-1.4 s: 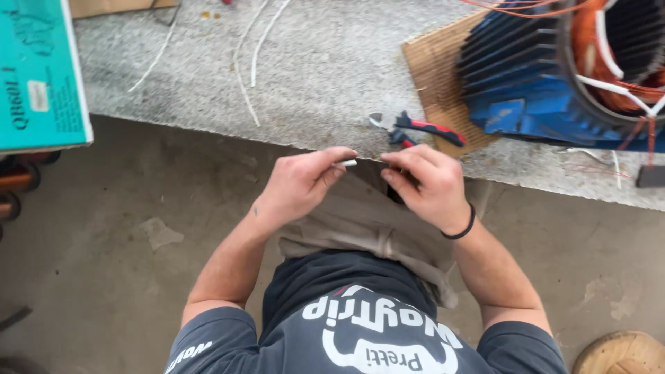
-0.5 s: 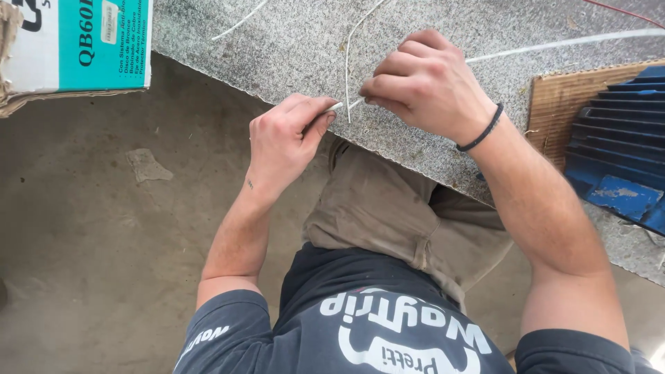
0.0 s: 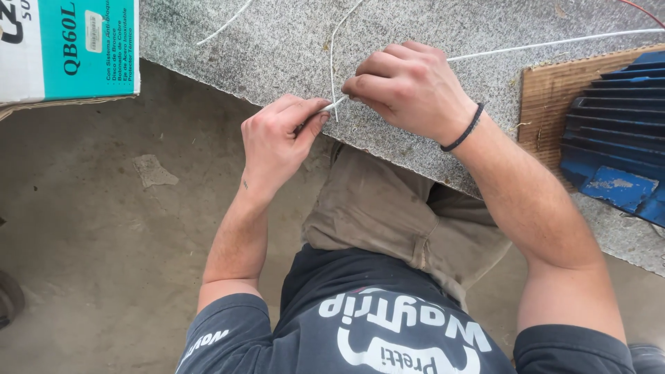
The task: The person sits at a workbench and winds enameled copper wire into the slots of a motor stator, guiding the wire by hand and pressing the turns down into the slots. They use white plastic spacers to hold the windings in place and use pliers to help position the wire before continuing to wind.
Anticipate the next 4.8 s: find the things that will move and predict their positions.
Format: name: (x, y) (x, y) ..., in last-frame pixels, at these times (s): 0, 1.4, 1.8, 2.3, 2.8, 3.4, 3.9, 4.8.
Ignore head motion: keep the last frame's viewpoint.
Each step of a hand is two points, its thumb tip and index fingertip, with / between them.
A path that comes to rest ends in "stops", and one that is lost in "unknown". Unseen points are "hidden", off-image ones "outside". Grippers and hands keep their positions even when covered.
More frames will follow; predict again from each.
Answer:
short white sleeve piece: (326, 108) (337, 109) (314, 91) (432, 173) hidden hidden hidden hidden
long white sleeving: (504, 50) (563, 65) (550, 67) outside stops
left hand: (327, 113)/(326, 101) (330, 116)/(332, 99) (309, 98)/(311, 86) (426, 177)/(438, 167) (372, 196)/(355, 187) (430, 204)/(403, 208) (435, 202)/(407, 213) (443, 221)/(417, 229)
right hand: (356, 96)/(352, 89) (357, 117)/(359, 98) (373, 103)/(379, 88) (567, 246)/(573, 236) (514, 236)/(517, 233) (496, 235)/(496, 232) (494, 230)/(496, 226) (484, 231)/(487, 227)

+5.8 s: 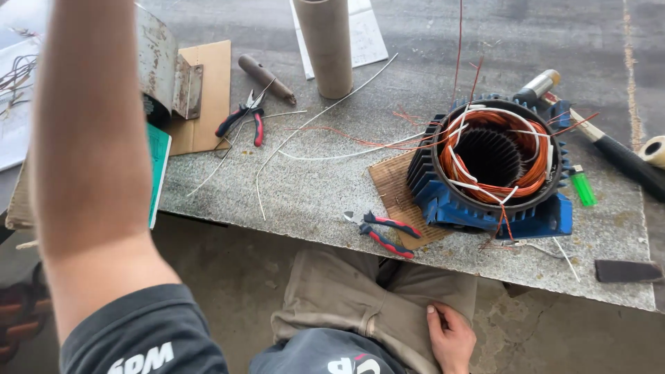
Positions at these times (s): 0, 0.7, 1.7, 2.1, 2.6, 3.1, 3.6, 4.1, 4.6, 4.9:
short white sleeve piece: hidden (356, 284) (362, 267) (363, 270) (369, 283) hidden hidden hidden (217, 204) (234, 238)
medium-length thick white sleeving: hidden (362, 265) (369, 262) (366, 259) (366, 279) (373, 292) (362, 291) (256, 172) (265, 150) (253, 152)
right hand: (430, 307)/(433, 302) (375, 292)/(376, 278) (377, 279)/(380, 269) (375, 279)/(377, 269) (382, 287)/(379, 281) (386, 296)/(390, 287) (361, 301)/(368, 254) (357, 295)/(362, 263) (355, 303)/(358, 282) (349, 305)/(348, 284)

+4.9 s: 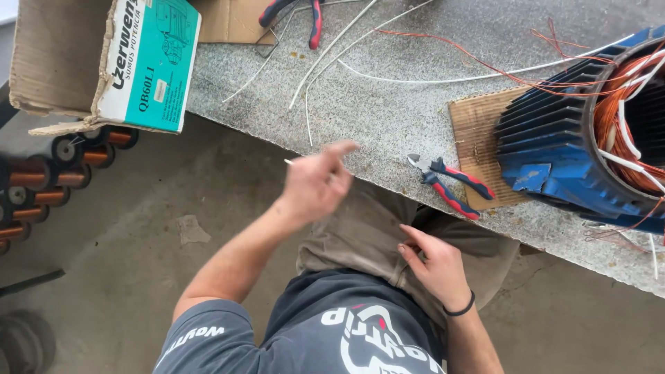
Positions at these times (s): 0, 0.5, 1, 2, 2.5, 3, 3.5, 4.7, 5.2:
short white sleeve piece: (290, 162) (428, 247) (431, 235) (451, 247) (449, 232) (413, 187) (433, 182) (433, 209) (433, 211)
red and black side cutters: (447, 181) (447, 181) (447, 181) (447, 181) (447, 181) (445, 190) (446, 246) (432, 230) (429, 234)
left hand: (342, 168)/(349, 143) (425, 244)/(448, 223) (413, 238)/(424, 231) (430, 250)/(433, 243) (431, 237)/(436, 238) (400, 194)/(406, 197) (418, 193)/(418, 200) (416, 218)/(409, 220) (415, 221)/(407, 222)
right hand: (401, 248)/(403, 227) (422, 252)/(431, 244) (452, 243)/(455, 239) (434, 242)/(436, 240) (444, 233)/(453, 226) (444, 205)/(471, 178) (428, 276)/(426, 230) (435, 250)/(439, 207) (430, 249)/(432, 216)

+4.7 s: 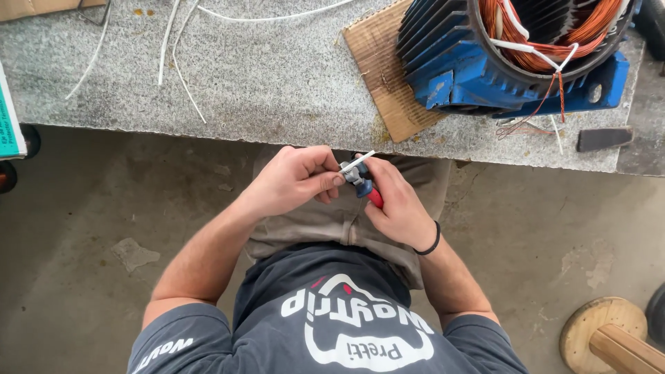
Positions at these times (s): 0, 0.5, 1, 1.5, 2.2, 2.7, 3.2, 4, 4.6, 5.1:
short white sleeve piece: (355, 162) (356, 163) (353, 167) (354, 170) (341, 181) (345, 182) (289, 139) (311, 140) (352, 158) (341, 141)
red and black side cutters: (363, 184) (362, 187) (358, 191) (359, 194) (343, 200) (342, 197) (346, 182) (338, 109) (349, 111) (349, 111)
left hand: (341, 177)/(336, 181) (340, 181)/(334, 184) (338, 183)/(329, 186) (339, 188)/(328, 190) (345, 190)/(345, 180) (348, 189)/(349, 179) (310, 138)/(313, 131) (308, 135)/(318, 121) (344, 161)/(352, 146) (343, 150)/(349, 140)
right hand: (373, 202)/(363, 156) (369, 202)/(361, 167) (364, 204)/(354, 172) (365, 206)/(348, 169) (350, 203)/(347, 174) (350, 201)/(348, 177) (359, 195)/(359, 163) (332, 141)/(347, 109) (350, 162)/(356, 152) (369, 150)/(375, 141)

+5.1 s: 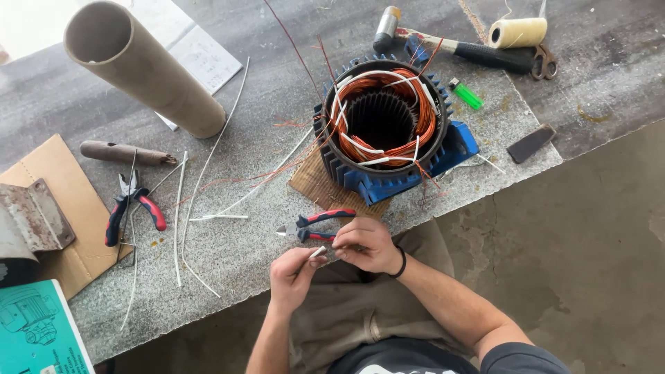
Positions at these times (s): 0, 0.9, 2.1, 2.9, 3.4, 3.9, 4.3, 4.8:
short white sleeve piece: (317, 252) (342, 233) (314, 223) (179, 186) (217, 126) (169, 107) (157, 118) (158, 113)
copper winding lead wire: (299, 57) (299, 57) (299, 57) (358, 116) (340, 90) (317, 109) (287, 108) (284, 105)
left hand: (321, 258)/(323, 249) (340, 244)/(345, 233) (315, 226)/(320, 224) (186, 191)/(188, 175) (192, 126)/(230, 117) (142, 108)/(178, 95) (131, 127)/(160, 99) (135, 125)/(159, 94)
right hand: (337, 252)/(337, 243) (356, 233)/(349, 218) (334, 240)/(333, 228) (369, 158)/(377, 149) (359, 174)/(348, 171) (331, 148)/(311, 163) (307, 141)/(304, 161) (298, 143)/(294, 155)

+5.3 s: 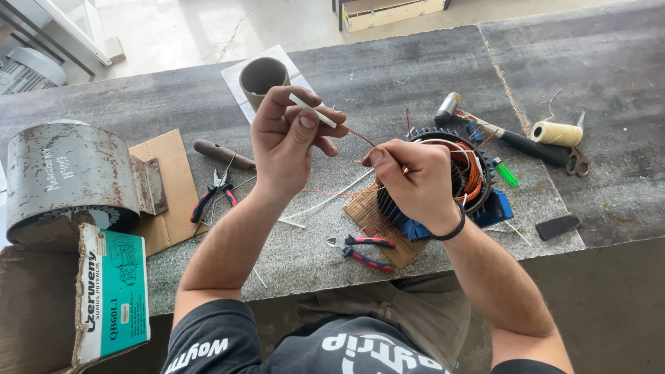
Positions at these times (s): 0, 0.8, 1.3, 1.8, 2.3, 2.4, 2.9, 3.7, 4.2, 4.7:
short white sleeve piece: (313, 110) (311, 114) (312, 114) (310, 113) (350, 123) (356, 123) (382, 125) (431, 158) (425, 165) (426, 165)
copper winding lead wire: (364, 138) (361, 143) (359, 144) (359, 143) (377, 139) (379, 145) (344, 121) (414, 114) (379, 131) (380, 123)
left hand: (306, 114)/(312, 100) (308, 119)/(307, 102) (306, 118)/(310, 103) (310, 120)/(307, 100) (352, 131)/(350, 115) (358, 127)/(357, 113) (383, 132)/(385, 122) (429, 168)/(434, 145) (421, 167)/(420, 154) (426, 169)/(420, 157)
right hand: (375, 151)/(367, 159) (372, 154)/(367, 158) (371, 155)/(366, 159) (370, 155)/(367, 156) (388, 175)/(384, 145) (399, 180)/(396, 154) (424, 189)/(424, 179) (435, 182)/(441, 176) (439, 177)/(445, 172) (440, 176)/(450, 174)

